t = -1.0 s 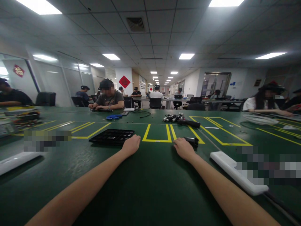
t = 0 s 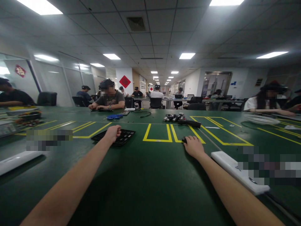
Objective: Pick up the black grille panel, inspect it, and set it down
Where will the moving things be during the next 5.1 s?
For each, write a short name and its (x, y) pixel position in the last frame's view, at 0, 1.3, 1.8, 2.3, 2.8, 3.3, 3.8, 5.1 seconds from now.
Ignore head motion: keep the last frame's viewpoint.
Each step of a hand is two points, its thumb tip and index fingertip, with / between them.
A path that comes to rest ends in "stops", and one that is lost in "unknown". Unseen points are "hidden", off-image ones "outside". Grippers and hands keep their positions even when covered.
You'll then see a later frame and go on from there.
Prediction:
black grille panel: (117, 137) (166, 145) (165, 145) (164, 145) (165, 145) (166, 145) (166, 145) (109, 137)
left hand: (122, 127)/(120, 128) (160, 148)/(158, 143) (153, 139)/(150, 142) (155, 143)/(154, 143) (158, 142)/(155, 144) (158, 143)/(155, 146) (154, 143)/(153, 142) (120, 132)/(121, 132)

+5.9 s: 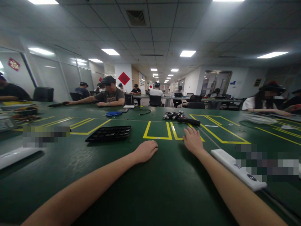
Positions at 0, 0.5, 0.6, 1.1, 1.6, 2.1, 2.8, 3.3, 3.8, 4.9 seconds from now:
black grille panel: (109, 134) (109, 134) (109, 134) (112, 132) (151, 131) (169, 141) (171, 143) stops
small black module with white label: (187, 137) (187, 137) (187, 137) (189, 137) (174, 137) hidden hidden hidden hidden hidden
left hand: (157, 149)/(158, 149) (135, 143)/(137, 144) (136, 141)/(138, 143) (118, 131)/(112, 134) (142, 133)/(138, 134) (163, 144)/(160, 140) (147, 136)/(148, 136) (157, 139)/(157, 139) (160, 139)/(158, 143) (156, 140)/(156, 142)
right hand: (182, 137)/(181, 131) (188, 140)/(189, 138) (188, 140)/(189, 138) (189, 140)/(189, 137) (177, 141)/(175, 134) (169, 146)/(166, 141) (168, 146)/(165, 140) (168, 146)/(164, 142) (166, 145)/(163, 139) (164, 145)/(161, 140)

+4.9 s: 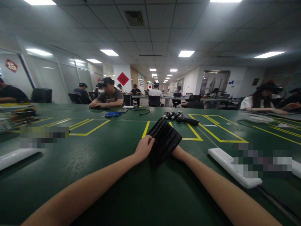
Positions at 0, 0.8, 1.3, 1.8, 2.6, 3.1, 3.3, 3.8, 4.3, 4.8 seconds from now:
black grille panel: (164, 142) (155, 134) (107, 132) (110, 133) (110, 133) (124, 127) (129, 125) (165, 140) stops
small black module with white label: hidden hidden (183, 136) (187, 139) (183, 137) (181, 135) (172, 135) hidden hidden hidden
left hand: (153, 139)/(153, 141) (149, 136)/(146, 136) (111, 133)/(105, 136) (139, 138)/(139, 139) unknown
right hand: (161, 144)/(158, 139) (164, 143)/(161, 138) (184, 138)/(183, 135) (170, 143)/(168, 141) (180, 135)/(178, 130) (181, 138)/(180, 134) (173, 138)/(172, 133) (163, 143)/(160, 137) stops

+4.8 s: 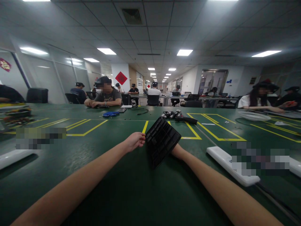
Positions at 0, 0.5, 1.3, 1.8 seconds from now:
left hand: (145, 137)/(145, 137) (152, 141)/(151, 139) (151, 143)/(154, 142) (151, 138)/(151, 137)

